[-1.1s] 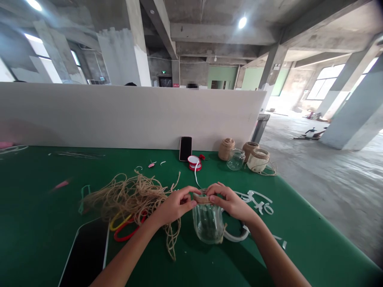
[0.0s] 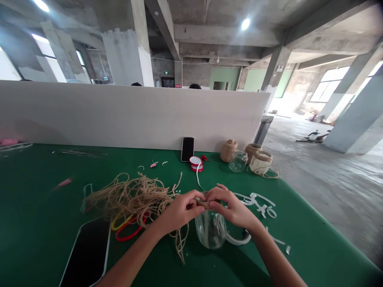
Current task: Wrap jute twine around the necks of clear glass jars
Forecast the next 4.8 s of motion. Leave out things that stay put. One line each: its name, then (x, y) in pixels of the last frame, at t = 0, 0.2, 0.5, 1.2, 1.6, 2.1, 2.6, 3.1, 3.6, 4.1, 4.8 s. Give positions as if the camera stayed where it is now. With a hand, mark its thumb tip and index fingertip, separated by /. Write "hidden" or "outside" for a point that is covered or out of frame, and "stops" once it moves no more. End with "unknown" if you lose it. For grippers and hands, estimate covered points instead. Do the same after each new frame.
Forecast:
left hand: (204, 208)/(206, 204) (201, 206)/(205, 197) (196, 201)/(201, 193) (202, 209)/(202, 207) (202, 208)/(205, 203) (198, 204)/(200, 198) (207, 211)/(206, 207) (197, 203)/(199, 196) (201, 211)/(203, 208) (197, 206)/(202, 196) (199, 210)/(202, 205)
right hand: (209, 203)/(209, 208) (212, 200)/(210, 204) (215, 197)/(212, 203) (212, 202)/(212, 207) (211, 204)/(212, 208) (216, 201)/(214, 205) (211, 207)/(210, 209) (214, 199)/(212, 204) (213, 208)/(214, 212) (214, 204)/(215, 208) (211, 209)/(214, 212)

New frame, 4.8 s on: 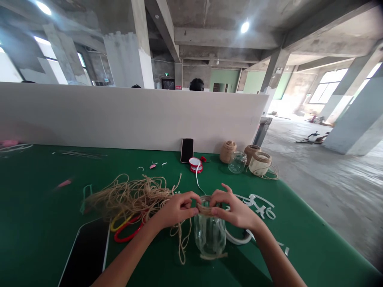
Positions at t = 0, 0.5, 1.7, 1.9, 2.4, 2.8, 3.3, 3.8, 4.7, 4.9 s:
left hand: (198, 211)/(200, 207) (198, 210)/(204, 204) (201, 211)/(205, 204) (196, 206)/(201, 200) (197, 205)/(200, 201) (200, 209)/(202, 206) (201, 209)/(202, 207) (206, 210)/(206, 206) (200, 207)/(202, 202) (203, 211)/(204, 207)
right hand: (210, 210)/(212, 213) (211, 206)/(212, 210) (210, 206)/(212, 209) (213, 204)/(213, 209) (214, 203)/(214, 208) (209, 207)/(211, 210) (209, 207)/(214, 212) (208, 208)/(210, 212) (213, 204)/(211, 209) (209, 208)/(209, 209)

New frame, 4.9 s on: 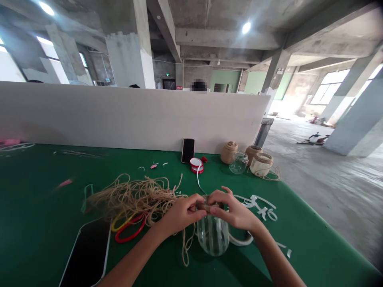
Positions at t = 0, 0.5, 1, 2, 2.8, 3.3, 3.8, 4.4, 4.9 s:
left hand: (205, 211)/(205, 208) (204, 211)/(207, 204) (198, 207)/(202, 201) (197, 206)/(202, 197) (206, 214)/(207, 209) (199, 207)/(203, 198) (201, 210)/(203, 207) (199, 209)/(203, 200) (198, 208)/(203, 199)

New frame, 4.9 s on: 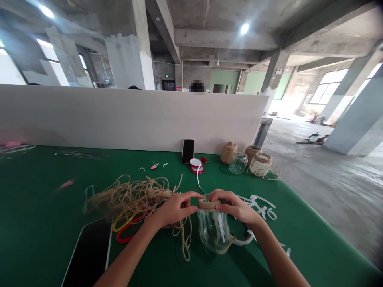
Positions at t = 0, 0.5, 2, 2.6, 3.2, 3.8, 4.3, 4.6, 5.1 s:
clear glass jar with twine-wrapped neck: (213, 225) (217, 228) (303, 204) (227, 211) (224, 214) (207, 214) (208, 213) (208, 214) (213, 217)
loose tangle of jute twine: (135, 201) (136, 201) (105, 196) (104, 204) (107, 203) (112, 199) (115, 198) stops
left hand: (198, 208)/(203, 198) (203, 214)/(207, 207) (72, 174)/(74, 172) (206, 212)/(205, 201) (200, 212)/(197, 218) (189, 196)/(188, 197) (196, 195)/(202, 186) (198, 196)/(204, 191) (207, 206)/(211, 200)

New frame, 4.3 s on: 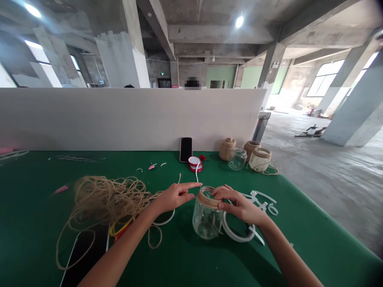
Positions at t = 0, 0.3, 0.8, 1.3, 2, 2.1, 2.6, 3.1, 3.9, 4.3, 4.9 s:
clear glass jar with twine-wrapped neck: (208, 213) (208, 214) (213, 217) (200, 219) (204, 220) (203, 220) (204, 221) (208, 222) (210, 223) (213, 222) (205, 220)
left hand: (195, 195)/(201, 184) (197, 196)/(203, 190) (206, 205)/(210, 199) (195, 203)/(201, 197) (193, 207)/(199, 196) (192, 208)/(198, 196) (194, 207)/(198, 201) (198, 211)/(203, 203) (197, 205)/(201, 199) (203, 210)/(205, 202) (194, 204)/(199, 196)
right hand: (219, 205)/(215, 204) (219, 207)/(216, 207) (214, 205)/(218, 210) (204, 202)/(205, 206) (212, 204)/(208, 208) (212, 204)/(209, 208) (212, 206)/(209, 209) (208, 207)/(209, 211) (212, 207)/(210, 208) (212, 207)/(213, 209) (213, 202)/(210, 203)

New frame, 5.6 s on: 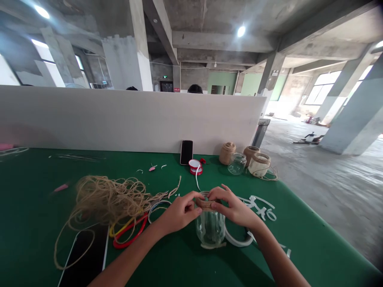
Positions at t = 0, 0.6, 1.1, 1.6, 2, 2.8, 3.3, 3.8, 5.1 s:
left hand: (201, 209)/(205, 201) (196, 205)/(199, 195) (207, 212)/(206, 207) (197, 207)/(202, 197) (195, 207)/(199, 200) (195, 209)/(200, 200) (193, 208)/(199, 197) (193, 209)/(199, 193) (202, 216)/(202, 207)
right hand: (211, 204)/(210, 204) (213, 203)/(209, 206) (207, 209)/(209, 214) (212, 204)/(213, 209) (212, 205)/(211, 211) (210, 204)/(210, 209) (211, 202)/(210, 208) (212, 202)/(211, 208) (207, 215)/(211, 217)

